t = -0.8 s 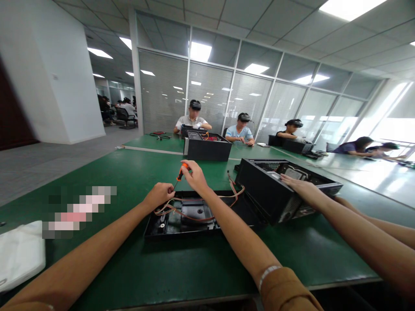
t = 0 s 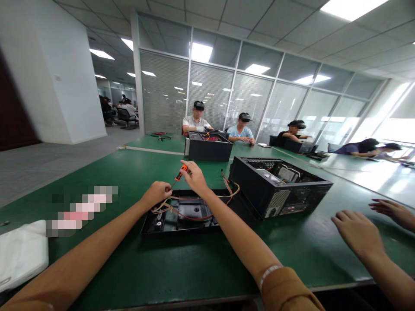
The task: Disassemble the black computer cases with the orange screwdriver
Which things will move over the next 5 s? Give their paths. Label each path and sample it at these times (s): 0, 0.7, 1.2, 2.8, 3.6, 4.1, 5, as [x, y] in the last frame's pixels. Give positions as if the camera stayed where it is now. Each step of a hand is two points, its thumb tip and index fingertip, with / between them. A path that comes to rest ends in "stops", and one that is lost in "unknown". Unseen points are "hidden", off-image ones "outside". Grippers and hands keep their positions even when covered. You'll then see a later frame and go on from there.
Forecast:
orange screwdriver: [180, 175] [180, 175] [179, 174] [270, 178] [308, 222] hidden hidden
black panel with beige cables: [196, 214] [196, 214] [195, 214] [139, 169] [131, 171] stops
black computer case: [279, 186] [279, 186] [279, 186] [252, 194] [241, 192] [204, 174] [195, 165]
black mesh front panel: [313, 186] [313, 186] [313, 186] [313, 186] [313, 186] [313, 186] [170, 197]
left hand: [172, 191]/[170, 194] [171, 191]/[170, 194] [172, 192]/[170, 193] [141, 155]/[137, 157] [231, 164]/[228, 166] [207, 151]/[205, 153] [187, 201]/[186, 202]
right hand: [182, 171]/[181, 162] [180, 172]/[183, 166] [182, 172]/[181, 162] [236, 210]/[246, 203] [238, 205]/[252, 203] [241, 175]/[242, 167] [225, 189]/[228, 186]

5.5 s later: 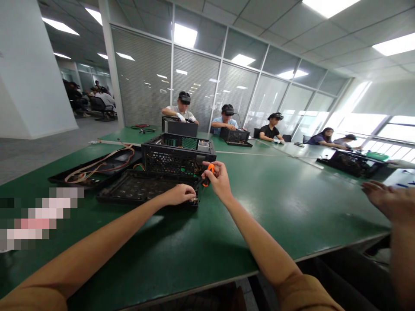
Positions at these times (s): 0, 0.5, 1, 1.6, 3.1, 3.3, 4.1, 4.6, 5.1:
right hand: [207, 172]/[212, 166] [206, 175]/[209, 170] [210, 174]/[210, 168] [204, 178]/[204, 168] [203, 180]/[204, 167] [203, 179]/[204, 167] [203, 180]/[206, 165] [204, 178]/[205, 166] [209, 173]/[206, 166]

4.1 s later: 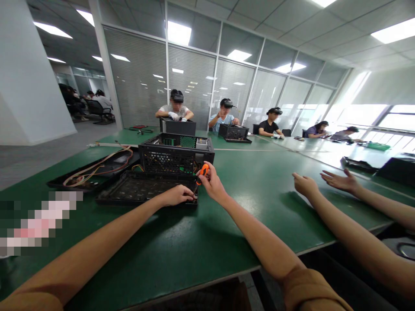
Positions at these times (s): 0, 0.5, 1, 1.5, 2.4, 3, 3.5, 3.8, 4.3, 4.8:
right hand: [201, 177]/[204, 162] [202, 176]/[203, 163] [207, 170]/[204, 163] [206, 171]/[203, 162] [201, 176]/[200, 165] [202, 177]/[200, 165] [202, 176]/[200, 165] [203, 175]/[200, 165] [200, 179]/[200, 167] [206, 174]/[203, 164]

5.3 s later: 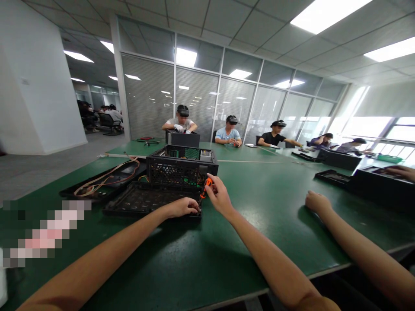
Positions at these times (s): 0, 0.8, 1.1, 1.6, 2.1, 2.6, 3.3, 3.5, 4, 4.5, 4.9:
orange screwdriver: [205, 189] [205, 189] [206, 189] [205, 214] [231, 197] [229, 178] [208, 166] [206, 167] [217, 177] [198, 192] [197, 195]
black computer case: [182, 168] [182, 168] [182, 168] [182, 166] [194, 155] [199, 143] [186, 137] stops
black mesh front panel: [152, 201] [153, 201] [152, 202] [165, 200] [192, 173] [199, 160] [186, 150] stops
left hand: [198, 213]/[200, 213] [199, 212]/[199, 212] [198, 211]/[199, 212] [171, 179]/[171, 182] [190, 164]/[193, 165] [202, 176]/[203, 178] [198, 186]/[199, 189] [197, 184]/[198, 188] [189, 192]/[188, 191] [176, 195]/[176, 192] [174, 194]/[175, 189]
right hand: [208, 187]/[207, 175] [209, 188]/[209, 177] [207, 188]/[208, 177] [171, 229]/[177, 216] [206, 192]/[209, 191] [211, 172]/[216, 173] [193, 163]/[197, 162] [193, 165]/[194, 163] [209, 177]/[210, 173] [204, 194]/[203, 192] [203, 197]/[201, 195]

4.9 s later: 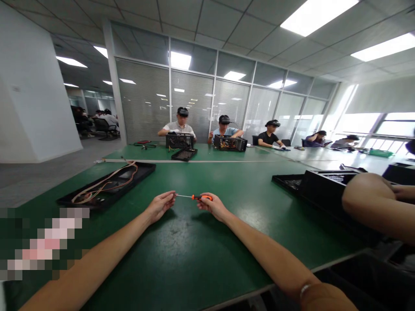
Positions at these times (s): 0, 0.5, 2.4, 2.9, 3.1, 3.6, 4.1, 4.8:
orange screwdriver: [196, 198] [194, 199] [195, 153] [206, 183] [234, 210] [213, 206] [220, 172] [215, 188]
black computer case with red wiring: [331, 194] [331, 194] [238, 177] [235, 193] [237, 193] [230, 196] [182, 179] [175, 175]
black mesh front panel: [288, 183] [288, 183] [288, 183] [288, 183] [288, 183] [288, 183] [288, 183] [165, 216]
left hand: [173, 198]/[175, 193] [172, 196]/[173, 192] [170, 196]/[169, 194] [173, 176]/[176, 180] [201, 167]/[202, 174] [214, 168]/[210, 174] [191, 161]/[188, 165] [179, 219]/[176, 223]
right hand: [202, 200]/[201, 197] [201, 202]/[202, 201] [193, 154]/[193, 152] [209, 188]/[212, 186] [229, 211]/[235, 206] [217, 208]/[221, 209] [219, 174]/[218, 168] [219, 195]/[221, 193]

